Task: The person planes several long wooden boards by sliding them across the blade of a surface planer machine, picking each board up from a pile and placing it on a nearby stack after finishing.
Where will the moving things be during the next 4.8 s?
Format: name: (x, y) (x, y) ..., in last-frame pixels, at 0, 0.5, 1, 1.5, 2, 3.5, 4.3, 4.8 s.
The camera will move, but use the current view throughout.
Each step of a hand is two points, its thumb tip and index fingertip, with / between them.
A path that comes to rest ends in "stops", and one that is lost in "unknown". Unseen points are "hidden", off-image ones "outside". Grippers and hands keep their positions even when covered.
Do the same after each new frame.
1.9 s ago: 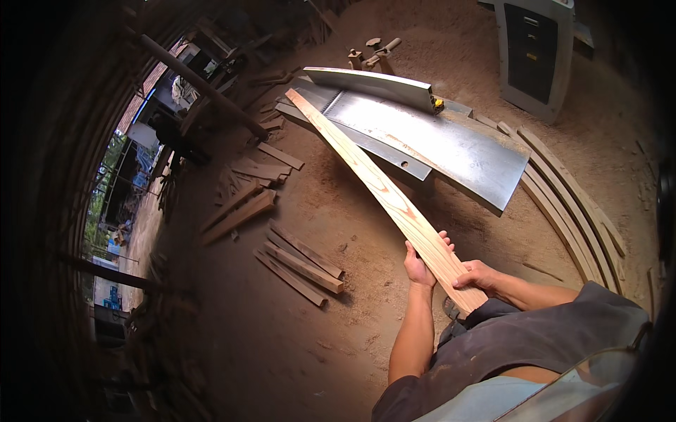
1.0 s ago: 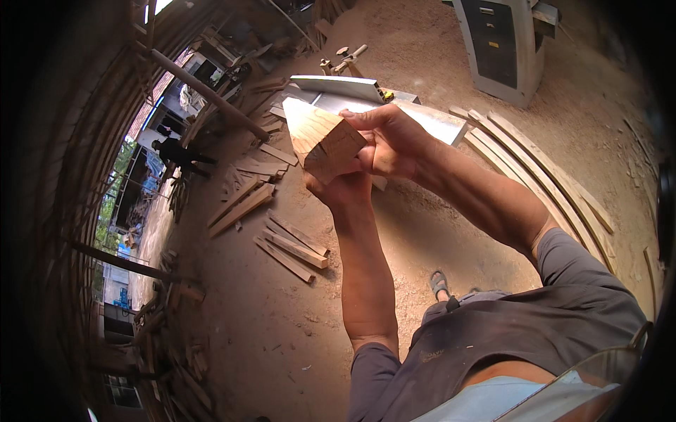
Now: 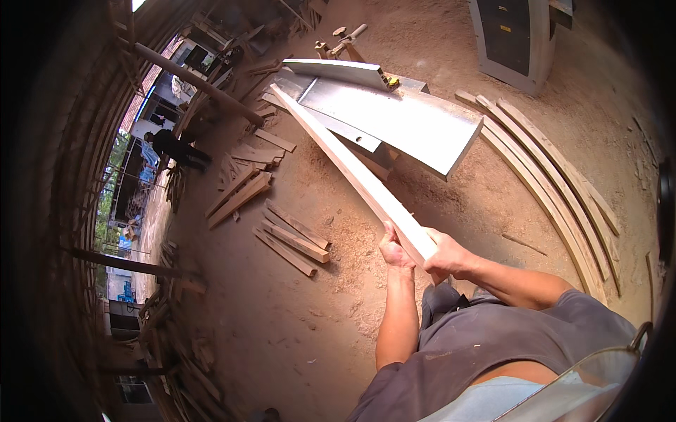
long wooden board: (361, 177) (329, 138) (345, 122) (388, 138) (384, 145) (349, 91) (431, 123) (436, 146)
left hand: (384, 223)/(399, 212) (372, 183)/(385, 176) (400, 160)/(393, 169) (397, 157)/(405, 161) (347, 139)/(357, 134) (358, 99)/(343, 94) (348, 121)/(352, 122) (367, 120)/(375, 124)
right hand: (421, 265)/(415, 233) (400, 207)/(399, 180) (430, 173)/(415, 189) (482, 193)/(470, 207) (495, 235)/(503, 227) outside (537, 155)/(527, 139) (528, 192)/(513, 192)

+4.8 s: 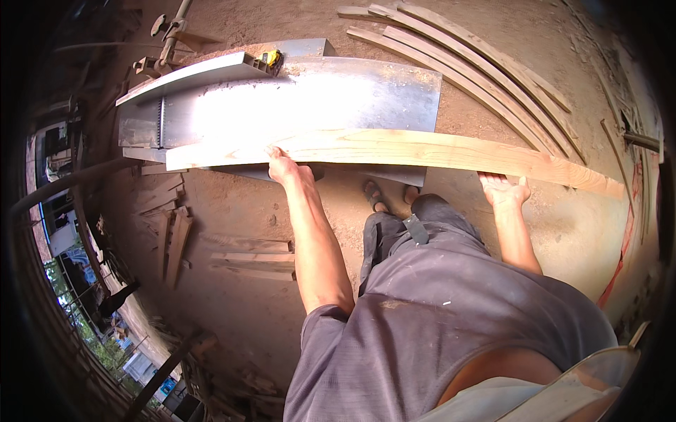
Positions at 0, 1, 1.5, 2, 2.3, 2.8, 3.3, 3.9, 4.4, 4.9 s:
long wooden board: (391, 147) (330, 129) (284, 100) (285, 91) (264, 93) (222, 96) (195, 108) (208, 111) (171, 115) (144, 110)
left hand: (266, 147)/(280, 143) (275, 116)/(256, 127) (225, 91)/(215, 99) (216, 91)/(212, 98) (195, 95)/(197, 88) (165, 106)/(166, 100) (218, 95)/(199, 108) (213, 100)/(193, 109) (163, 108)/(152, 114) (172, 110)/(161, 116)
right hand: (523, 172)/(498, 163) (553, 205)/(549, 195) (520, 164)/(513, 153) (500, 134)/(490, 122) (481, 120)/(469, 110) (419, 106)/(411, 97) (274, 121)/(265, 97) (362, 145)/(350, 113) (247, 133)/(228, 112) (185, 128)/(179, 114)

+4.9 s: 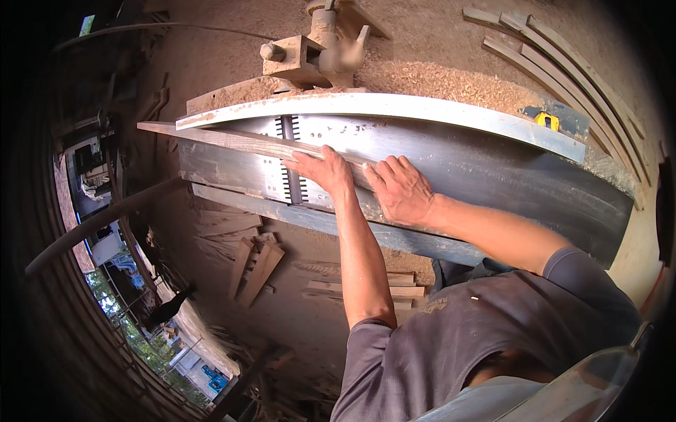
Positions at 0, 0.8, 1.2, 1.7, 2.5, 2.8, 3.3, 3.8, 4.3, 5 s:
long wooden board: (264, 146) (195, 139) (202, 141) (410, 153) (543, 199) (594, 221) (598, 184) (525, 149) (493, 140) (456, 136)
left hand: (320, 146)/(291, 152) (228, 133)/(218, 135) (241, 130)/(222, 137) (533, 196)/(503, 170) (515, 195)/(479, 198) (552, 212)/(524, 220) (589, 181)/(570, 186) (475, 138)/(443, 146) (412, 129)/(379, 135) (296, 127)/(305, 112)
right hand: (383, 191)/(369, 165) (256, 157)/(250, 145) (281, 157)/(265, 142) (586, 205)/(592, 180) (621, 238)/(626, 223) (654, 252)/(655, 242) unknown

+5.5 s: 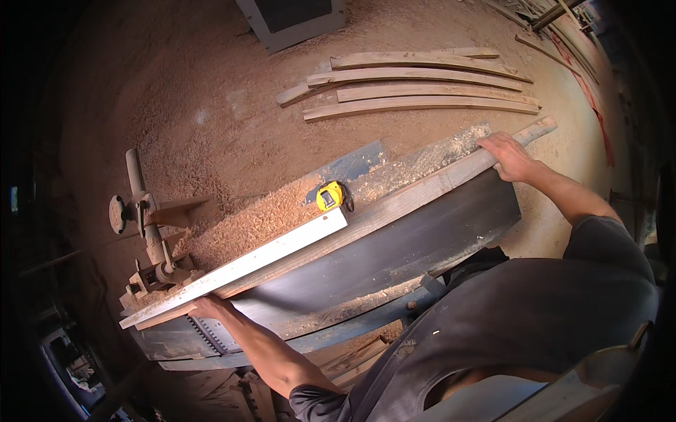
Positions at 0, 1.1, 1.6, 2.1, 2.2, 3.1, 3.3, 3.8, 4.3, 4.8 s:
long wooden board: (364, 223) (275, 263) (225, 285) (213, 296) (212, 295) (186, 309) (169, 315) (147, 326) (160, 301) (168, 318)
left hand: (184, 290)/(184, 284) (187, 312)/(186, 295) (190, 305)/(188, 299) (217, 285)/(205, 298) (214, 287)/(204, 297) (156, 320)/(154, 301) (148, 305)/(149, 305) (151, 315)/(151, 308) (150, 299)/(149, 299) (148, 319)/(145, 328)
right hand: (502, 161)/(483, 143) (509, 128)/(504, 131) (405, 191)/(413, 168) (374, 237)/(360, 244) (361, 241)/(348, 247) (251, 299)/(247, 299) (223, 309)/(219, 308) (190, 325)/(190, 322) (171, 310)/(167, 317) (171, 324)/(163, 325)

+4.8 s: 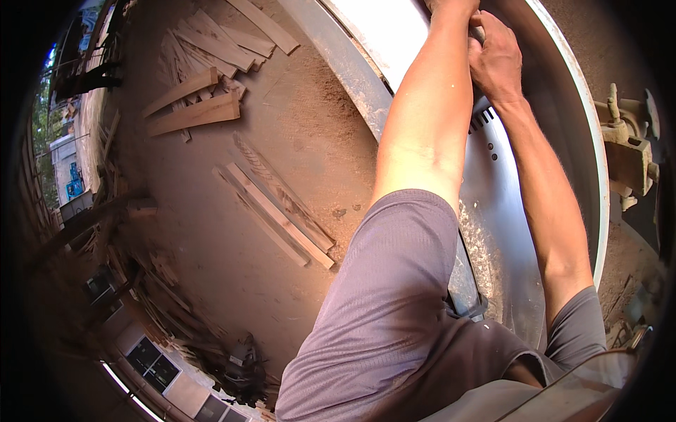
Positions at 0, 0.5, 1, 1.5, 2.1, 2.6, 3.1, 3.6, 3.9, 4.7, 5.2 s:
long wooden board: (475, 30) (512, 112) (547, 261) (546, 283) (538, 337) (531, 339) (540, 326) (544, 304) (547, 290) (550, 292) (545, 311)
left hand: outside (546, 177)/(538, 148) (483, 350)/(489, 343) (494, 364)/(502, 364) (531, 352)/(531, 341) (539, 331)/(532, 324) (548, 293)/(538, 282) (546, 246)/(537, 227) (546, 206)/(534, 181) (553, 245)/(544, 228) (553, 289)/(545, 279)
right hand: (476, 38)/(471, 19) (536, 251)/(541, 244) (527, 357)/(546, 350) (529, 342)/(543, 336) (522, 390)/(529, 386) (511, 402)/(517, 396) (520, 394)/(524, 389) (526, 385)/(531, 380) (528, 380)/(533, 374) (527, 385)/(532, 382) (525, 390)/(530, 386)

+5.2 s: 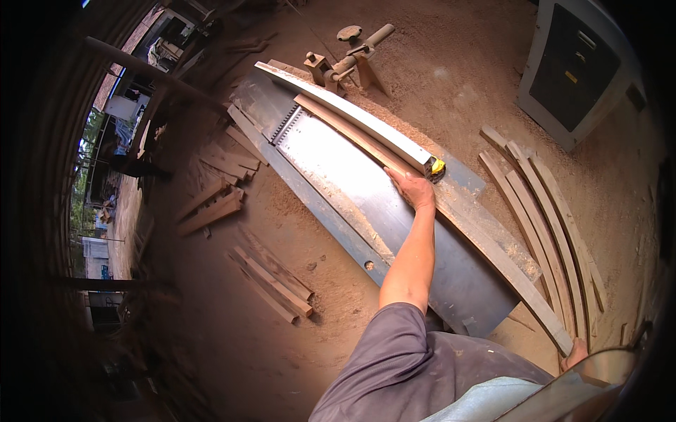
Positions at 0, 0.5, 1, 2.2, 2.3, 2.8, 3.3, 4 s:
long wooden board: (449, 209) (411, 181) (384, 160) (339, 128) (338, 132) (370, 151) (349, 137) (318, 113)
left hand: (407, 173)/(385, 168) (367, 144)/(350, 142) (338, 127)/(328, 125) (283, 96)/(297, 92) (283, 100)/(297, 94) (337, 128)/(324, 126) (313, 130)/(301, 122) (270, 105)/(272, 93)
right hand: (571, 358)/(573, 348) (558, 337)/(559, 326) (540, 307)/(540, 293) (474, 247)/(478, 227) (497, 265)/(509, 246) (556, 314)/(549, 321) (522, 275)/(517, 283) (468, 223)/(485, 235)

